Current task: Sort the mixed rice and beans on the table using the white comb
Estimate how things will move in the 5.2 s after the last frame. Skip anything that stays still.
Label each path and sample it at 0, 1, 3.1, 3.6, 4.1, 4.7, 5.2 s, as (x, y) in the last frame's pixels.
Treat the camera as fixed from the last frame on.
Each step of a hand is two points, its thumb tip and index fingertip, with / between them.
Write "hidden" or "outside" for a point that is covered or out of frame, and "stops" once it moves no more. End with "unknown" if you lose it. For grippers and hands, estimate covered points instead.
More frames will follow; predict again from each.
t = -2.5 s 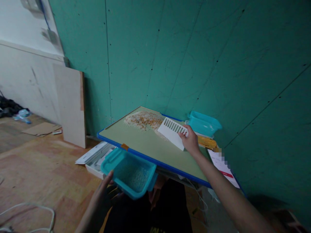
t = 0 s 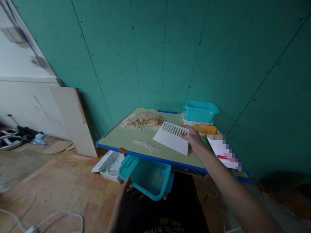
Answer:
white slotted comb: (173, 137) (167, 142) (160, 134) (157, 135) (148, 140) (149, 136) (156, 132)
teal plastic container with rice: (147, 176) (146, 175) hidden hidden hidden (132, 173) (130, 172)
left hand: (132, 175)/(131, 183) (130, 174)/(127, 190) unknown
right hand: (179, 135)/(180, 128) (175, 139)/(175, 132) (166, 129)/(166, 123) (162, 131)/(161, 124) (153, 136)/(153, 128) (156, 132)/(156, 125) (161, 126)/(162, 121)

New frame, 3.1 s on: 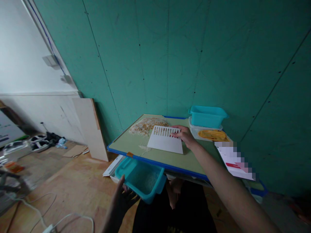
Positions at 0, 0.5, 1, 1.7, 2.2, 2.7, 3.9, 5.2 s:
white slotted comb: (165, 139) (162, 141) (153, 145) (154, 141) (161, 137) (150, 142) (146, 148) (186, 139)
right hand: (171, 135)/(171, 128) (167, 137)/(166, 130) (158, 141)/(158, 134) (160, 137)/(161, 131) (166, 132)/(167, 127) (155, 138)/(156, 132) (151, 141)/(153, 136) (192, 137)/(194, 139)

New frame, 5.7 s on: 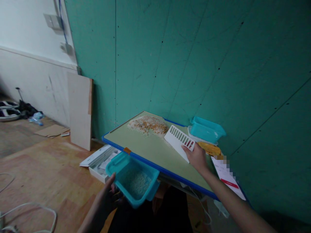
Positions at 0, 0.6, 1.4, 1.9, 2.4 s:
white slotted comb: (179, 142) (170, 136) (160, 135) (153, 134) (151, 137)
right hand: (183, 145)/(185, 146) (173, 140)/(175, 138) (166, 138)/(167, 138) (159, 136)/(161, 138) (157, 141)/(158, 141)

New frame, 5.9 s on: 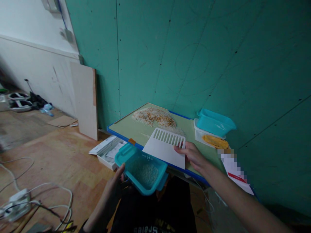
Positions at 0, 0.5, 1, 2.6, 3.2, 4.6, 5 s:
white slotted comb: (166, 147) (171, 134) (158, 141) (180, 136) (209, 146) (175, 127) (167, 128)
teal plastic container with rice: (142, 168) (137, 166) (136, 165) (132, 164) hidden (136, 166) (135, 165)
left hand: (125, 164)/(121, 180) (121, 162)/(117, 179) (119, 162)/(116, 177) (117, 162)/(112, 178) unknown
right hand: (173, 146)/(173, 146) (176, 136)/(177, 135) (164, 142)/(166, 140) (186, 140)/(186, 140) (215, 149)/(215, 153) (180, 131)/(182, 132) (172, 132)/(174, 134)

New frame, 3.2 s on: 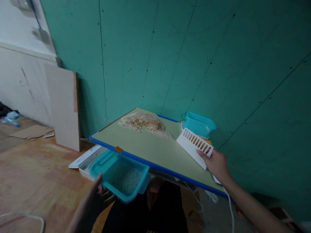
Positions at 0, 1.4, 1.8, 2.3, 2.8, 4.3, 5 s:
white slotted comb: (194, 147) (163, 131) (155, 133) (146, 136) (136, 136) (175, 154) (180, 151)
teal plastic container with rice: hidden (122, 176) (122, 176) (123, 176) (123, 176) (136, 182) hidden
right hand: (199, 150)/(200, 153) (167, 135)/(170, 136) (160, 137)/(162, 138) (152, 139)/(153, 140) (142, 141)/(144, 141) (182, 161)/(181, 164) (185, 152)/(187, 147)

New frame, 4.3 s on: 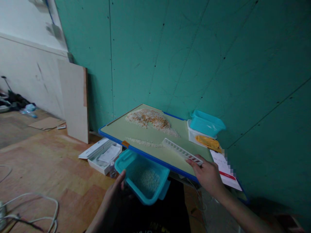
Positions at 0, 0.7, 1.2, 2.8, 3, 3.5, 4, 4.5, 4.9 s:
white slotted comb: (182, 152) (187, 149) (169, 150) (157, 145) (168, 137) (163, 144) (157, 142) (156, 140) (150, 142)
teal plastic container with rice: (143, 176) hidden hidden hidden (132, 170) (135, 171) (134, 171) (128, 167) (127, 168)
right hand: (189, 159)/(187, 162) (192, 150)/(194, 146) (175, 152)/(176, 147) (164, 145)/(166, 140) (173, 139)/(176, 136) (169, 145)/(171, 140) (163, 143)/(166, 139) (162, 141)/(164, 137) (157, 143)/(158, 138)

